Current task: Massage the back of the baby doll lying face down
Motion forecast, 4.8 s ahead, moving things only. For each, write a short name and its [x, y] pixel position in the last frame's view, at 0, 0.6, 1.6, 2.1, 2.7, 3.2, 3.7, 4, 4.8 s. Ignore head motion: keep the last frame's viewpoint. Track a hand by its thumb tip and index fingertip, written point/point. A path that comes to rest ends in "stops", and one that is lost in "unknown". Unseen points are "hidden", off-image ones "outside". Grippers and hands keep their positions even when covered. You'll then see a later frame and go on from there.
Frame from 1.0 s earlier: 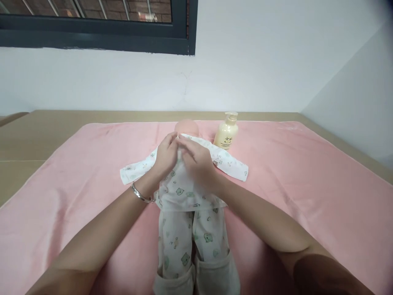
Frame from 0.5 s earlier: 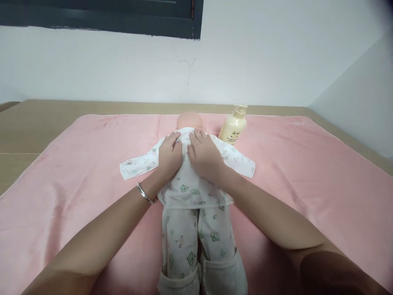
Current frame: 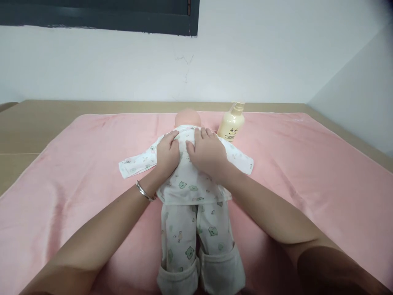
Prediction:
left hand: [175, 141]/[181, 132] [175, 142]/[181, 132] [190, 147]/[187, 137] [188, 148]/[188, 141] [183, 140]/[181, 134] [185, 142]/[182, 134] [184, 143]/[185, 144] [186, 143]/[183, 148] [190, 149]/[186, 155]
right hand: [189, 142]/[195, 129] [189, 142]/[194, 130] [196, 136]/[198, 140] [193, 138]/[196, 136] [190, 138]/[198, 127] [194, 145]/[191, 147] [194, 143]/[194, 147] [194, 141]/[194, 147] [197, 139]/[200, 149]

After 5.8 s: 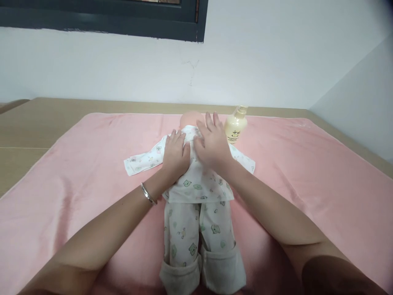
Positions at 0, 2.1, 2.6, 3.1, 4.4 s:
baby doll in white patterned pajamas: [196, 186] [199, 176] stops
left hand: [186, 143]/[187, 135] [219, 92]/[226, 99] unknown
right hand: [196, 138]/[194, 126] [222, 108]/[228, 94] [214, 101]/[218, 101] [227, 108]/[225, 104] [252, 69]/[249, 94]

